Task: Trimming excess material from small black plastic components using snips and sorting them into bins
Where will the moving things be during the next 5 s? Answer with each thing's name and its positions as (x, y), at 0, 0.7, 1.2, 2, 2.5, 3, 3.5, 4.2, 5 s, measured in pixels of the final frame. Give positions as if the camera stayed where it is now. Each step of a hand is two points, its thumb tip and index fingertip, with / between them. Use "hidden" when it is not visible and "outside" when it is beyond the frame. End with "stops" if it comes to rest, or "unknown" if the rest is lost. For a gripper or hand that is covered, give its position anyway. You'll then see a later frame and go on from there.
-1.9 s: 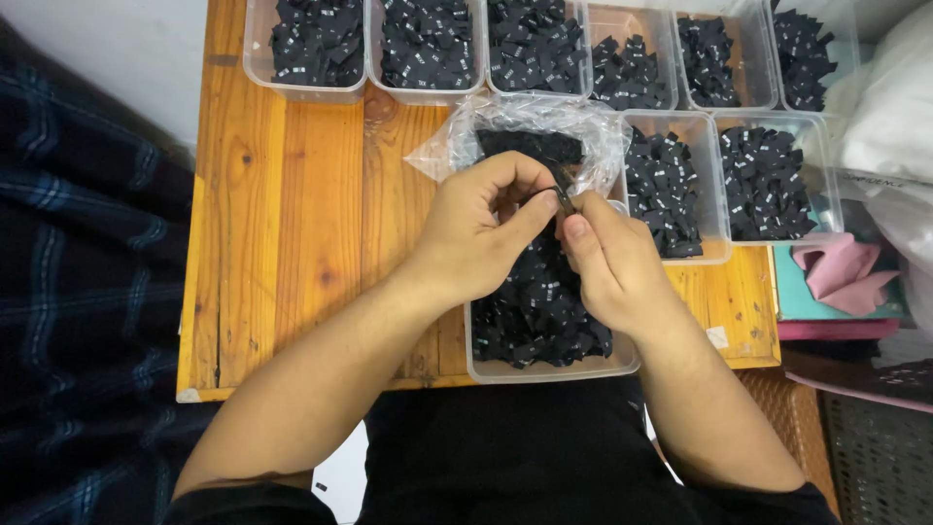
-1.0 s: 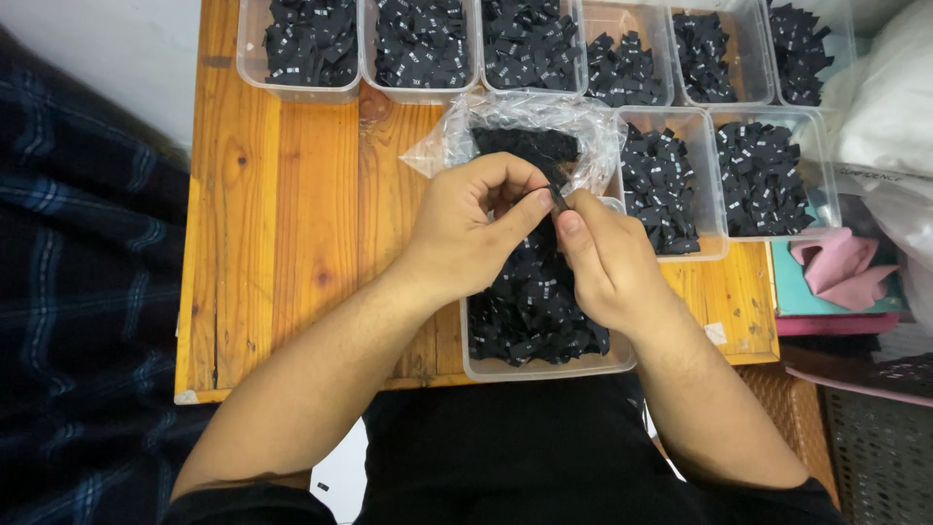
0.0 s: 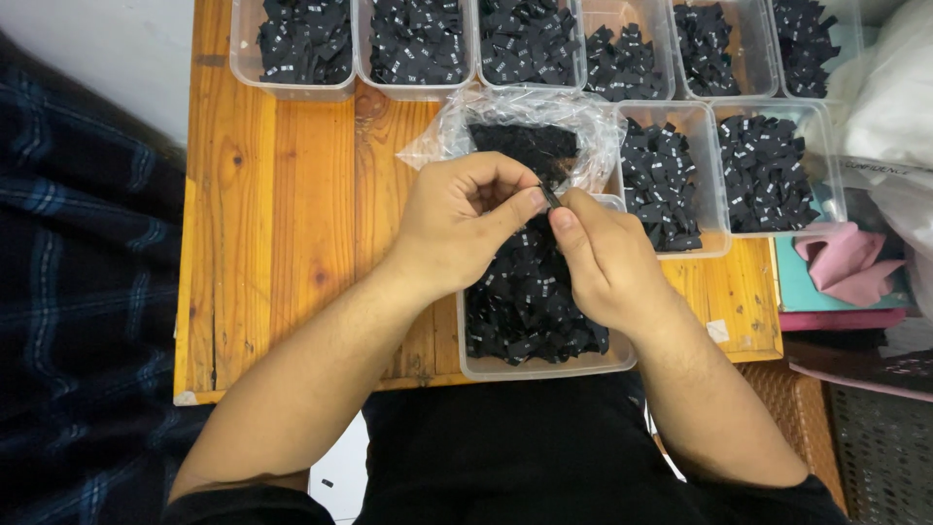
right hand: (567, 211)/(559, 241) (552, 201)/(555, 238) (552, 191)/(557, 239) (572, 190)/(564, 239) (560, 201)/(554, 236) stops

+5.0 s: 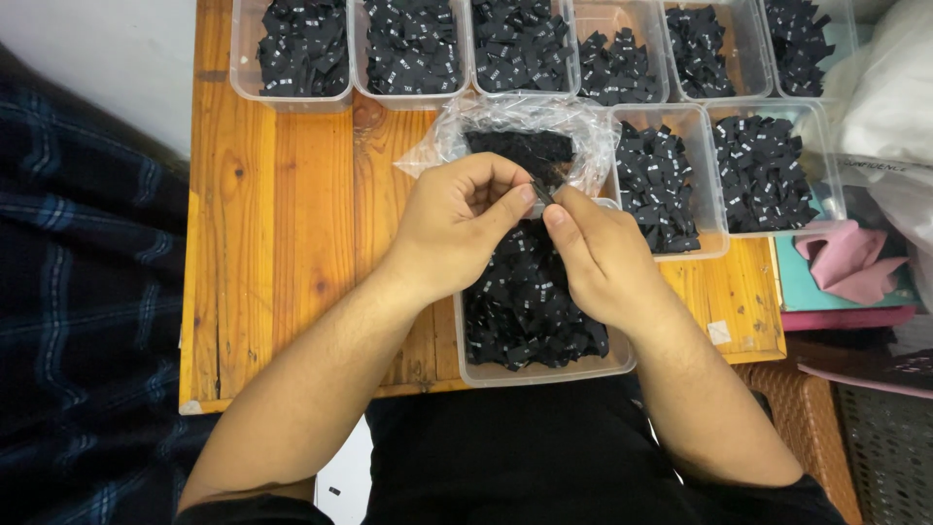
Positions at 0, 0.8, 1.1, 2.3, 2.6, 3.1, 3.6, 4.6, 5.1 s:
pink-handled thread snips: (548, 200) (548, 200) (556, 194) (590, 210) (593, 214) (594, 217) (597, 212) (556, 202) (555, 206)
small black fabric label: (532, 184) (533, 186) (536, 187) (534, 200) (543, 212) (551, 211) (552, 210) (535, 183) (535, 184)
left hand: (529, 185)/(536, 190) (530, 186)/(536, 190) (530, 189)/(537, 191) (534, 207)/(541, 185) (543, 218)/(551, 200) (540, 210)/(549, 196) (545, 213)/(548, 201) (528, 187)/(535, 181) (530, 186)/(535, 183)
right hand: (557, 208)/(553, 233) (557, 208)/(553, 234) (565, 200)/(560, 237) (558, 214)/(569, 208) (563, 214)/(569, 210) (559, 219)/(565, 212) (558, 213)/(561, 203) (568, 202)/(550, 233) (564, 210)/(549, 231)

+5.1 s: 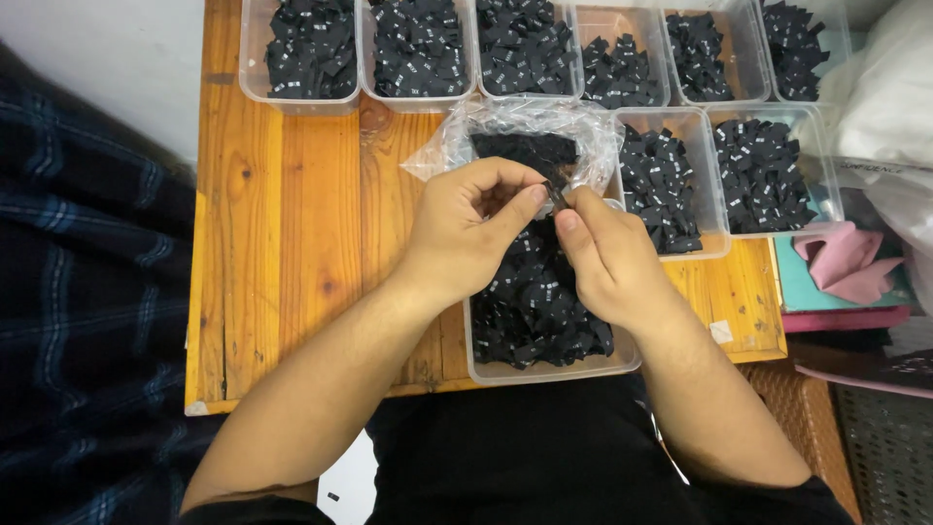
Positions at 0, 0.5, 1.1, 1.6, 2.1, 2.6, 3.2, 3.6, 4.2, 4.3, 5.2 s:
pink-handled thread snips: (563, 206) (562, 205) (571, 199) (564, 205) (571, 201) (563, 205) (582, 191) (583, 188) (602, 192) (602, 190) (591, 191)
small black fabric label: (545, 184) (547, 185) (548, 185) (552, 192) (553, 192) (552, 195) (548, 183) (536, 182) (487, 113) (475, 117) (427, 134)
left hand: (540, 186)/(545, 182) (541, 186)/(545, 185) (542, 185)/(546, 186) (545, 195)/(550, 193) (544, 193)/(552, 194) (546, 199)/(551, 199) (536, 194)/(546, 177) (525, 196)/(545, 166) (467, 121)/(463, 112) (434, 98)/(435, 93) (412, 134)/(420, 127)
right hand: (572, 210)/(557, 230) (570, 207)/(552, 231) (584, 204)/(565, 237) (573, 208)/(560, 240) (584, 202)/(569, 238) (572, 205)/(558, 236) (596, 192)/(574, 230) (597, 194)/(567, 223) (610, 196)/(576, 216) (607, 197)/(583, 216) (600, 194)/(568, 215)

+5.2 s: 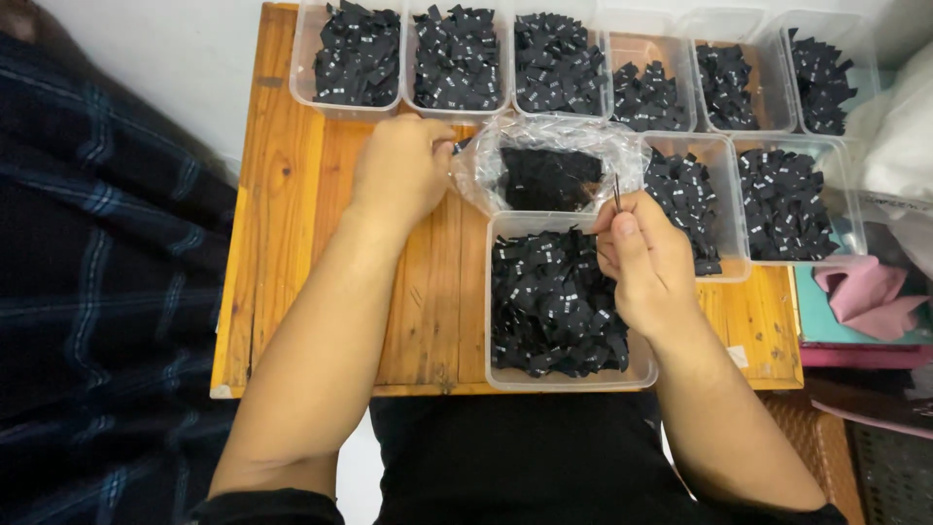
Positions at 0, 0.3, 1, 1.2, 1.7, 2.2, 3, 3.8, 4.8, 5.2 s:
pink-handled thread snips: (618, 209) (615, 210) (613, 214) (612, 215) (612, 213) (608, 216) (613, 224) (625, 230) (638, 231) (642, 231)
small black fabric label: (459, 146) (462, 143) (438, 107) (429, 95) hidden hidden hidden hidden hidden hidden
small black fabric label: hidden hidden hidden hidden hidden hidden (565, 222) (585, 218) (594, 219) (598, 220)
left hand: (445, 145)/(453, 138) (455, 151)/(457, 144) (450, 126)/(448, 128) (440, 99)/(439, 81) (555, 235)/(554, 230) (535, 218)/(536, 221) (555, 217)/(555, 213) (571, 207)/(578, 214) (584, 228)/(592, 241) (588, 237)/(593, 219)
right hand: (626, 212)/(594, 231) (623, 216)/(592, 234) (619, 218)/(589, 235) (616, 224)/(591, 237) (618, 219)/(588, 234) (611, 220)/(585, 235) (595, 227)/(586, 229) (585, 236)/(595, 225) (600, 225)/(599, 217) (598, 220)/(601, 218)

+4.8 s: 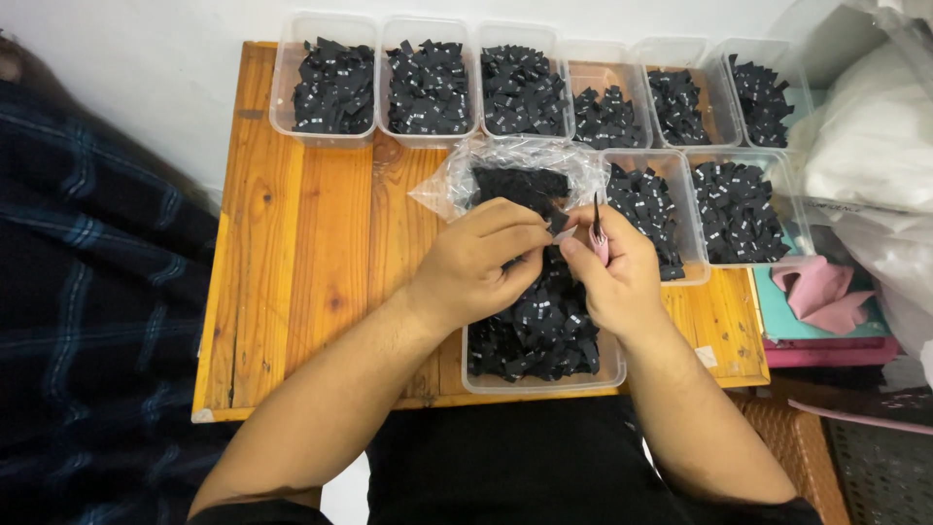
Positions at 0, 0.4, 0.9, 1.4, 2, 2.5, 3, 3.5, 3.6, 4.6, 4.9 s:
pink-handled thread snips: (599, 239) (603, 239) (607, 238) (607, 240) (600, 238) (597, 236) (586, 227) (554, 230) (554, 230) (557, 237) (558, 237)
small black fabric label: (557, 229) (561, 230) (554, 232) (552, 237) (553, 235) (556, 238) (544, 216) (528, 211) stops
left hand: (547, 237)/(553, 248) (551, 245)/(554, 228) (549, 239)/(553, 228) (544, 236)/(552, 234) (547, 237)/(552, 233) (552, 237)/(557, 235) (537, 217)/(542, 217) (524, 204)/(531, 214) (525, 205)/(530, 216) (521, 204)/(523, 218) (525, 210)/(524, 224)
right hand: (564, 235)/(563, 228) (563, 231)/(565, 229) (564, 229)/(566, 222) (560, 229)/(565, 223) (559, 233)/(560, 224) (564, 234)/(562, 233) (584, 229)/(555, 227) (551, 237)/(541, 237) stops

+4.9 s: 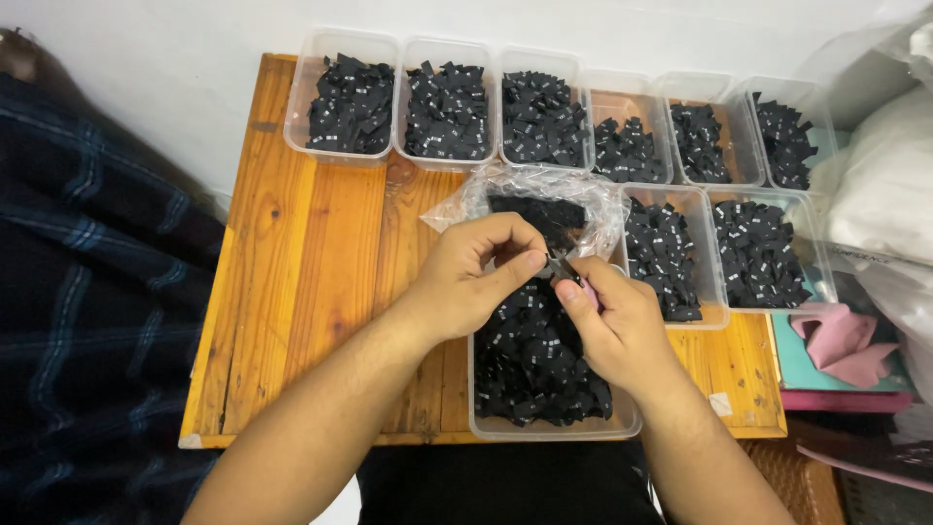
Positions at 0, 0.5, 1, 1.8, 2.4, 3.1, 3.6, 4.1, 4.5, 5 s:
pink-handled thread snips: (576, 277) (574, 280) (580, 259) (564, 263) (564, 263) (566, 260) (596, 275) (598, 274) (601, 277) (609, 280)
small black fabric label: (548, 257) (550, 261) (553, 255) (546, 241) (549, 242) (549, 237) (561, 256) (557, 255) (564, 268) (565, 277)
left hand: (546, 252)/(544, 266) (549, 260)/(547, 271) (542, 246)/(550, 248) (541, 238)/(547, 236) (540, 242)/(548, 240) (539, 236)/(547, 232) (549, 254)/(556, 243) (541, 252)/(552, 242) (562, 267)/(565, 258) (571, 283)/(578, 259)
right hand: (567, 281)/(557, 281) (562, 281)/(554, 281) (586, 264)/(566, 282) (567, 272)/(559, 281) (569, 268)/(558, 285) (572, 265)/(555, 285) (562, 275)/(570, 266) (565, 276)/(569, 267) (564, 280)/(569, 264) (571, 278)/(575, 273)

